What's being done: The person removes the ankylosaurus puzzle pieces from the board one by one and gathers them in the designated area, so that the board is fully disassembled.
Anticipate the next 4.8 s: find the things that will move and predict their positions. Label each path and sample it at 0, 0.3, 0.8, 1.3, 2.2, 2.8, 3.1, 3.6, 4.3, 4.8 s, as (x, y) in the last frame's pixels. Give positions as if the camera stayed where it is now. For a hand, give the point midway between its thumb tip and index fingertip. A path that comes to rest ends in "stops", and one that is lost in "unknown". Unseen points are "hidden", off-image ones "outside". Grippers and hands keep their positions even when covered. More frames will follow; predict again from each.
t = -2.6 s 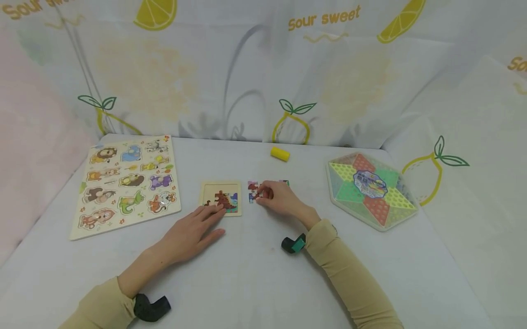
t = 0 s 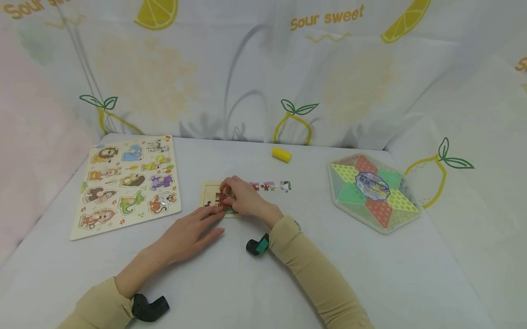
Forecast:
dark red cross-shaped jigsaw piece: (221, 197) (222, 197) (223, 195) (231, 188) (275, 194) (272, 199) stops
right hand: (217, 195) (217, 195) (216, 195) (220, 190) (272, 189) (270, 196) (270, 196) (271, 196) (270, 201) (270, 200)

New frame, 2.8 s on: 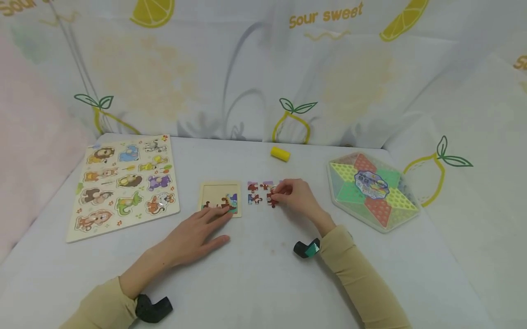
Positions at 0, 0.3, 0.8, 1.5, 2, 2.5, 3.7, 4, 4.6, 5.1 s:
right hand: (269, 196) (269, 196) (270, 195) (269, 201) (270, 200) (270, 200) (227, 195) (225, 200) stops

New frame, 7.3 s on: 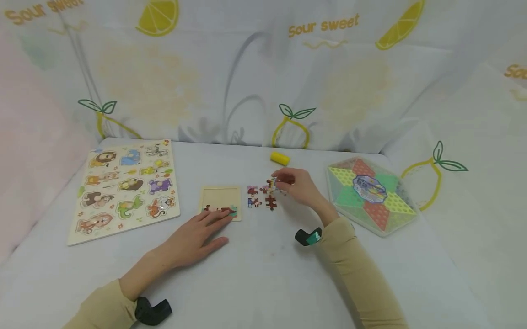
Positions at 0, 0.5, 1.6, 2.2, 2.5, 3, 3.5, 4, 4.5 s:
blue, purple and orange jigsaw piece: (273, 184) (293, 192) (285, 201) stops
right hand: (268, 181) (292, 190) (285, 198) (284, 200) (284, 200) (286, 201) (276, 195) (214, 206) (204, 211)

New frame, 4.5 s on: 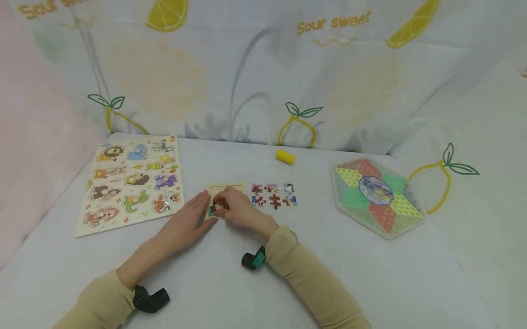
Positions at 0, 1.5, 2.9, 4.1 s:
green and brown corner jigsaw piece: (213, 211) (215, 209) (263, 210) (261, 217)
right hand: (209, 208) (210, 206) (259, 206) (256, 215)

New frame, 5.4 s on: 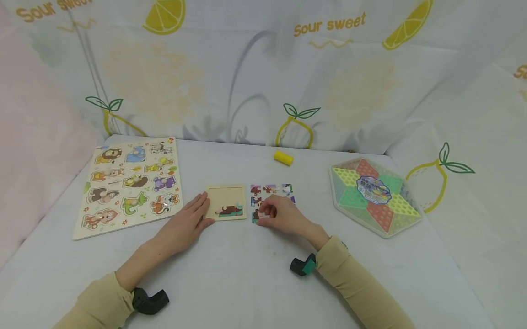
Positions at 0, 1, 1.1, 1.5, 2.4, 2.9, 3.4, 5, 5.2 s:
right hand: (255, 219) (255, 220) (255, 220) (254, 217) (216, 214) (216, 214) (217, 214) stops

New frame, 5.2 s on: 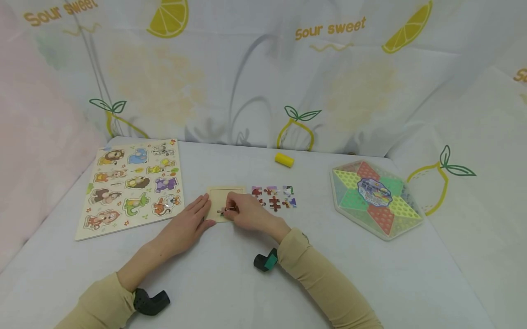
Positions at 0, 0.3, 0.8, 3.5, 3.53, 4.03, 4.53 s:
brown jigsaw piece with green edge: (225, 211) (226, 212) (275, 211) (277, 219) (277, 219) (277, 219) hidden
right hand: (222, 214) (225, 213) (269, 211) (275, 222) (275, 222) (272, 211) (231, 212)

